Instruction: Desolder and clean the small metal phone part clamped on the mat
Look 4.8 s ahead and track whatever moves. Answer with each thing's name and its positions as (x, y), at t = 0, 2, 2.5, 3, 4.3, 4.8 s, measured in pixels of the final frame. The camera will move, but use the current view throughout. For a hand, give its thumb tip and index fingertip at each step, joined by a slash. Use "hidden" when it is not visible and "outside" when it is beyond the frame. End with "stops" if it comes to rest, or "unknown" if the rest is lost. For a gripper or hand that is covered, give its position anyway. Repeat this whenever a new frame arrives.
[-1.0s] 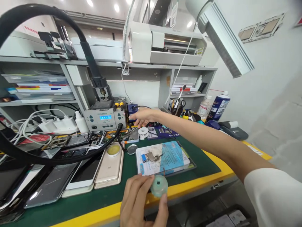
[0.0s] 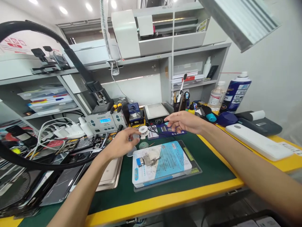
round flux tin lid with yellow and white label: (131, 153) hidden hidden hidden hidden (115, 142)
right hand: (165, 119)/(164, 122) (159, 126)/(161, 130) (161, 125)/(162, 128) (162, 124)/(164, 127) stops

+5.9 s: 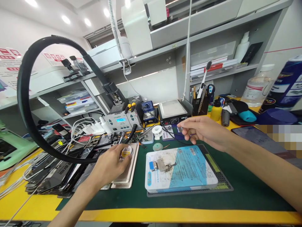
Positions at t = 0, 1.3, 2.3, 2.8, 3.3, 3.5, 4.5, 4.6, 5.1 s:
metal clamp with blue end holding a small phone part: (159, 165) (159, 165) (163, 141) (170, 134) (168, 137) (165, 140) (164, 144) stops
left hand: (131, 155)/(127, 148) (151, 167)/(151, 162) (158, 153)/(158, 150) unknown
right hand: (178, 125)/(181, 130) (177, 130)/(176, 134) (165, 149)/(164, 157) (169, 150)/(174, 150) (166, 151)/(172, 151) (163, 152)/(168, 153) (162, 158)/(167, 156) stops

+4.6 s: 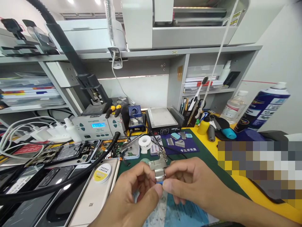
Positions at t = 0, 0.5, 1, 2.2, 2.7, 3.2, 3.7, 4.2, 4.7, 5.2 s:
metal clamp with blue end holding a small phone part: (159, 169) (159, 169) (159, 169) (158, 172) (159, 171) (137, 152) (147, 191) (152, 190) stops
left hand: (170, 179)/(155, 189) (171, 180)/(155, 188) (172, 182)/(155, 189) (165, 186)/(153, 193) (160, 187)/(153, 189) (134, 159)/(130, 162) (141, 193)/(137, 194) (146, 177)/(139, 185) (139, 156)/(134, 158) (103, 179)/(103, 175)
right hand: (159, 198)/(164, 188) (158, 197)/(164, 190) (158, 197)/(164, 190) (158, 198)/(163, 191) (157, 198)/(163, 194) (185, 133)/(183, 138) (193, 120)/(193, 122) (206, 114)/(206, 114) (181, 95)/(187, 92) (180, 80)/(184, 78)

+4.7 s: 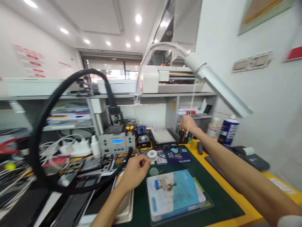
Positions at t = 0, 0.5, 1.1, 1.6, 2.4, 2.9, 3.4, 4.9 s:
gold-handled precision knife: hidden hidden (186, 147) (185, 146) (185, 207) (196, 204) (189, 205) hidden
left hand: (153, 162)/(148, 165) (140, 171)/(135, 172) (50, 190)/(38, 190) unknown
right hand: (176, 121)/(179, 119) (175, 113)/(177, 111) (183, 143)/(185, 146) (182, 151)/(186, 154) outside (181, 215)/(180, 224) outside (139, 129)/(141, 128)

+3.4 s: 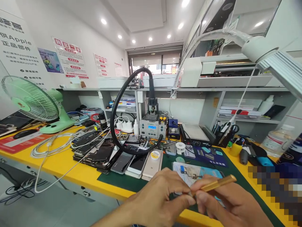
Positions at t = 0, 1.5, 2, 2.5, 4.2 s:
right hand: (196, 191)/(195, 203) (172, 120)/(174, 120) (173, 119)/(174, 120) (172, 121)/(174, 121) (172, 125)/(174, 124)

